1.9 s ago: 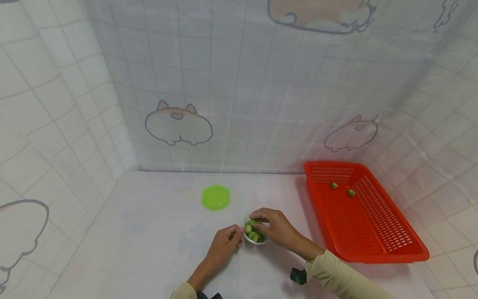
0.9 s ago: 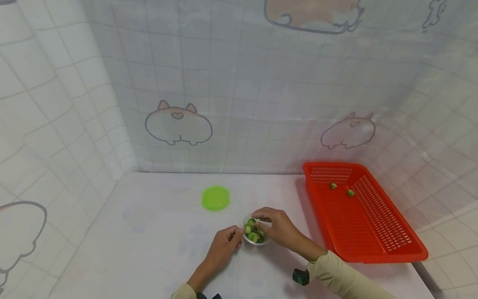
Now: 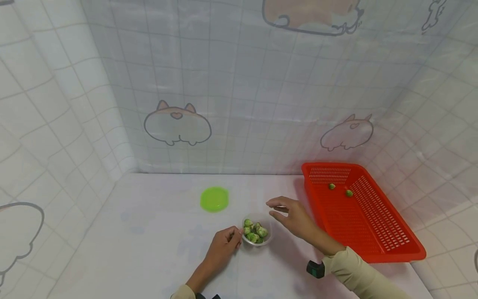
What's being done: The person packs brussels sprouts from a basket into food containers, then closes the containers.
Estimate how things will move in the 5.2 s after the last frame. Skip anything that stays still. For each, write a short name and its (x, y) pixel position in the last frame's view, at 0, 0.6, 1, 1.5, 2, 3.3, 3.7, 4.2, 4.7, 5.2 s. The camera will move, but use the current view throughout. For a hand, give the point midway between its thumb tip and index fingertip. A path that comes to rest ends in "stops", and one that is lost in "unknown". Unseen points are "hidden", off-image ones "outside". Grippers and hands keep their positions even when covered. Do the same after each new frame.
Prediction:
right hand: (262, 212) (286, 195) (302, 187) (317, 181) (326, 179) (327, 184) stops

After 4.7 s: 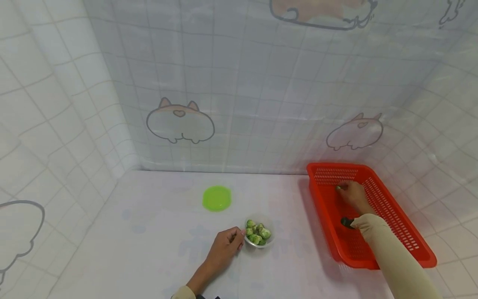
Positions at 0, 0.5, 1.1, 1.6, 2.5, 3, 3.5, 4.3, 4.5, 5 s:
green brussels sprout: (338, 188) (338, 188) (338, 187) (338, 183) (326, 179) (319, 177) (307, 179) (282, 197) (276, 203) (266, 218)
right hand: (333, 189) (333, 188) (333, 188) (334, 184) (321, 179) (313, 178) (301, 180) (276, 199) (270, 205) (260, 220)

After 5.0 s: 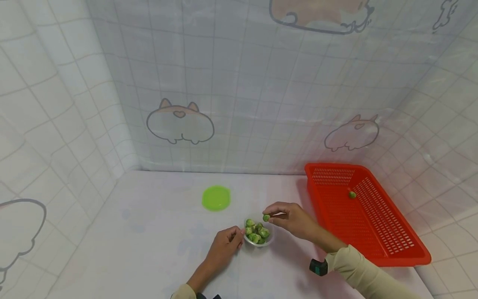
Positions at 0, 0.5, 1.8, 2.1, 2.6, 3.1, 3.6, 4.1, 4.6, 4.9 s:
green brussels sprout: (266, 218) (261, 234) (262, 241) stops
right hand: (260, 220) (256, 235) (256, 238) (264, 223) (289, 191) (320, 174) (337, 175) (347, 181) (347, 187) (346, 193)

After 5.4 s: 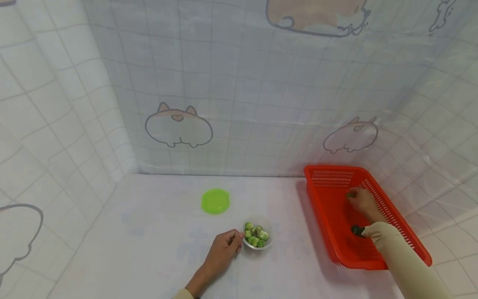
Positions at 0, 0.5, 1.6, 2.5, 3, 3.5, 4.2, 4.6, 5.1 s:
green brussels sprout: (349, 194) (347, 196) (348, 194) (343, 190) (338, 190) (336, 189) (331, 187) (329, 187) (325, 186)
right hand: (344, 196) (343, 197) (342, 196) (337, 191) (332, 189) (329, 189) (324, 187) (322, 186) (318, 185)

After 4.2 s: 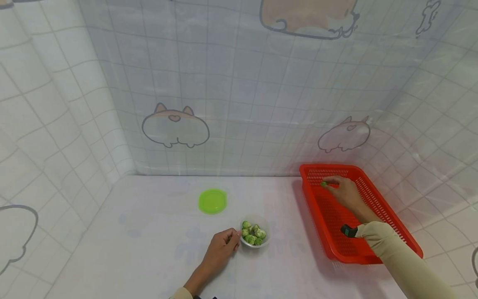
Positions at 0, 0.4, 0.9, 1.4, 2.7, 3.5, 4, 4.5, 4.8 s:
green brussels sprout: (324, 184) (322, 183) (318, 182) (313, 182) (303, 186) (297, 190) (291, 193) (283, 195) (280, 198)
right hand: (319, 185) (317, 185) (313, 184) (308, 183) (298, 188) (291, 191) (284, 194) (277, 197) (273, 200)

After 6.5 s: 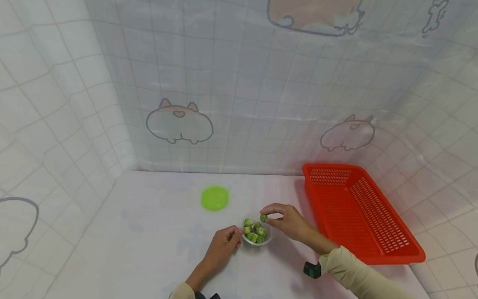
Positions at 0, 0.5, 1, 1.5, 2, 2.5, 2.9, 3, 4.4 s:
green brussels sprout: (264, 218) (258, 222) (255, 225) stops
left hand: (235, 238) (234, 237) (234, 238) (235, 239) (236, 239) (235, 238) (235, 238) (234, 238) (209, 201)
right hand: (256, 220) (251, 224) (248, 226) (247, 230) (247, 230) (246, 230) (247, 229) (247, 226) (227, 194)

